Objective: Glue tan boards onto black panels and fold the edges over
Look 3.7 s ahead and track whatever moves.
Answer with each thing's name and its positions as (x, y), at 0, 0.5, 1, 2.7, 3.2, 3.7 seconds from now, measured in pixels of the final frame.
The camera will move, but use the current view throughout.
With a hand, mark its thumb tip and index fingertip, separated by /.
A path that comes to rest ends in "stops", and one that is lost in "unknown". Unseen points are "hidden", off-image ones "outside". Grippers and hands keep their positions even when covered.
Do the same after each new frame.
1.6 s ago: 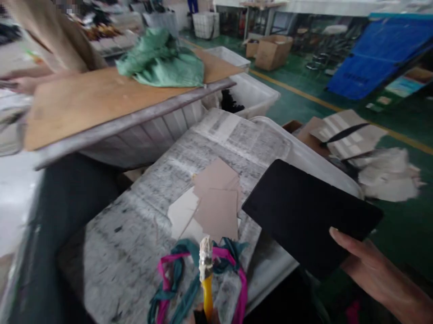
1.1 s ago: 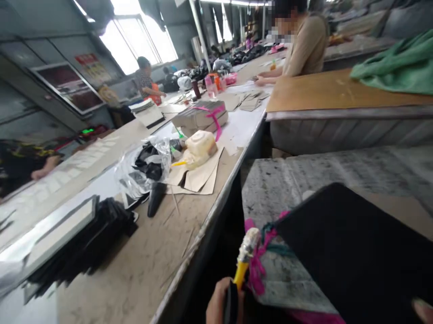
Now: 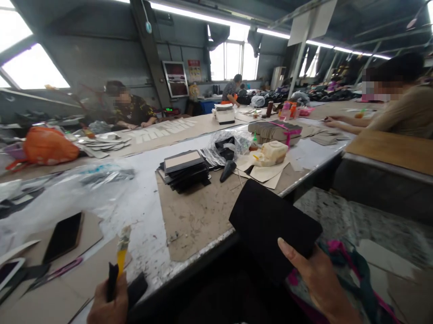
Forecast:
yellow-handled glue brush: (122, 255) (125, 249) (119, 249) (92, 272) (158, 201) (172, 190)
stack of black panels: (273, 229) (240, 234) (215, 221) (104, 253) stops
black fabric strip: (112, 282) (122, 274) (122, 273) (61, 320) (84, 290) (103, 266)
left hand: (125, 272)/(118, 279) (127, 272)/(121, 276) (123, 275)/(121, 271) (90, 287)/(99, 291) unknown
right hand: (281, 242)/(281, 231) (265, 253)/(254, 228) (211, 243)/(216, 227) (115, 225)/(120, 228) (155, 211)/(153, 206) (172, 192)/(171, 192)

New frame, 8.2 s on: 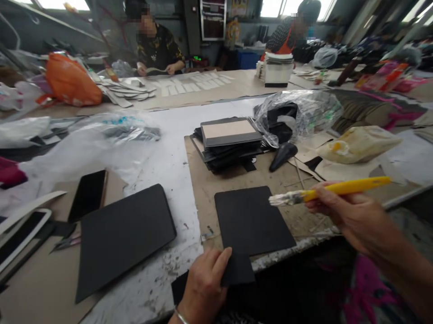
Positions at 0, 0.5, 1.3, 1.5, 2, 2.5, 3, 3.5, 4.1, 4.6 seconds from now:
yellow-handled glue brush: (328, 191) (248, 200) (259, 234) (267, 245) (309, 241) (333, 233) (300, 195) (297, 196) (324, 223) (327, 244)
black fabric strip: (227, 273) (220, 291) (222, 292) (222, 292) (224, 290) (226, 290) (232, 280) (231, 285) (228, 287) (227, 292)
left hand: (215, 274)/(230, 249) (211, 279)/(230, 264) (214, 276)/(230, 261) (213, 277)/(230, 261) (209, 281)/(231, 263) (206, 283)/(231, 263) (221, 274)/(233, 258) (213, 271)/(232, 258) (214, 273)/(235, 262) (212, 276)/(234, 264)
right hand: (319, 188)/(317, 189) (238, 201)/(241, 199) (244, 231)/(248, 231) (251, 242)/(255, 242) (291, 235)/(295, 235) (317, 226)/(319, 226) (293, 196)/(292, 196) (292, 197)/(290, 196) (311, 226)/(310, 224) (309, 240)/(310, 240)

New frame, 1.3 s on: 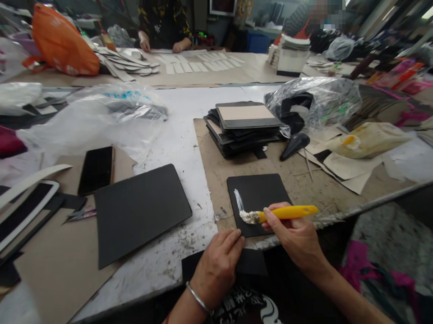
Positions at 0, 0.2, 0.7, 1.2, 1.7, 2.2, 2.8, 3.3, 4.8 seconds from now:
yellow-handled glue brush: (279, 214) (288, 224) (326, 223) (348, 216) (317, 182) (313, 183) (340, 208) (345, 225) (355, 224)
black fabric strip: (240, 264) (240, 265) (241, 263) (242, 263) (247, 255) (246, 259) (245, 261) (244, 264) (244, 264)
left hand: (232, 250)/(246, 239) (231, 251)/(246, 238) (225, 255)/(246, 240) (222, 256)/(246, 240) (237, 250)/(247, 236) (229, 247)/(246, 237) (231, 249)/(251, 239) stops
right hand: (264, 211)/(266, 212) (272, 221)/(274, 222) (308, 217)/(310, 217) (333, 210)/(333, 211) (311, 182)/(307, 183) (309, 183)/(305, 183) (329, 210)/(325, 209) (329, 221)/(326, 221) (330, 215)/(331, 216)

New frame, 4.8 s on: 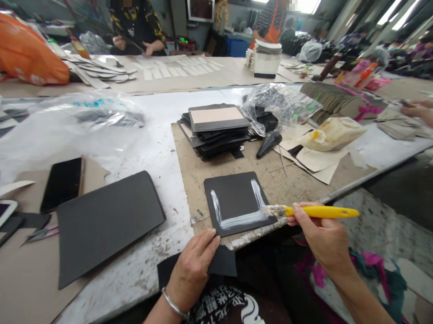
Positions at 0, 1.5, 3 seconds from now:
yellow-handled glue brush: (311, 212) (255, 216) (337, 204)
right hand: (291, 206)/(294, 207) (241, 214)/(246, 215) (320, 198)/(319, 199)

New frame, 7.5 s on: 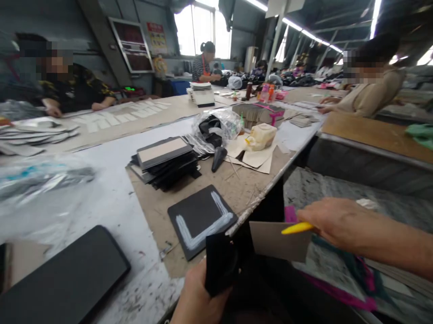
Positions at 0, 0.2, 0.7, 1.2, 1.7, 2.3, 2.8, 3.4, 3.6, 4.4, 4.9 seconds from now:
yellow-handled glue brush: (311, 224) (268, 261) (235, 213) (272, 229) (242, 206) (231, 202) (230, 205) (228, 208) (229, 206) (229, 206) (227, 209)
tan board: (279, 241) (266, 289) (228, 277) (221, 264) (205, 216) (202, 217) stops
black fabric strip: (221, 263) (223, 289) (184, 298) (169, 281) (157, 258) (191, 285) (192, 281) stops
left hand: (235, 267)/(231, 247) (215, 296)/(229, 277) (193, 292)/(193, 309) (184, 272)/(188, 282) (177, 255)/(178, 272) (172, 293)/(190, 260) (173, 288)/(188, 255) (174, 289)/(190, 253) (174, 288)/(189, 252) (178, 282)/(188, 252) (178, 281)/(189, 253)
right hand: (312, 226)/(306, 231) (266, 255)/(266, 263) (227, 221)/(238, 222) (256, 228)/(254, 230) (229, 214)/(235, 221) (224, 206)/(231, 210) (224, 209)/(231, 211) stops

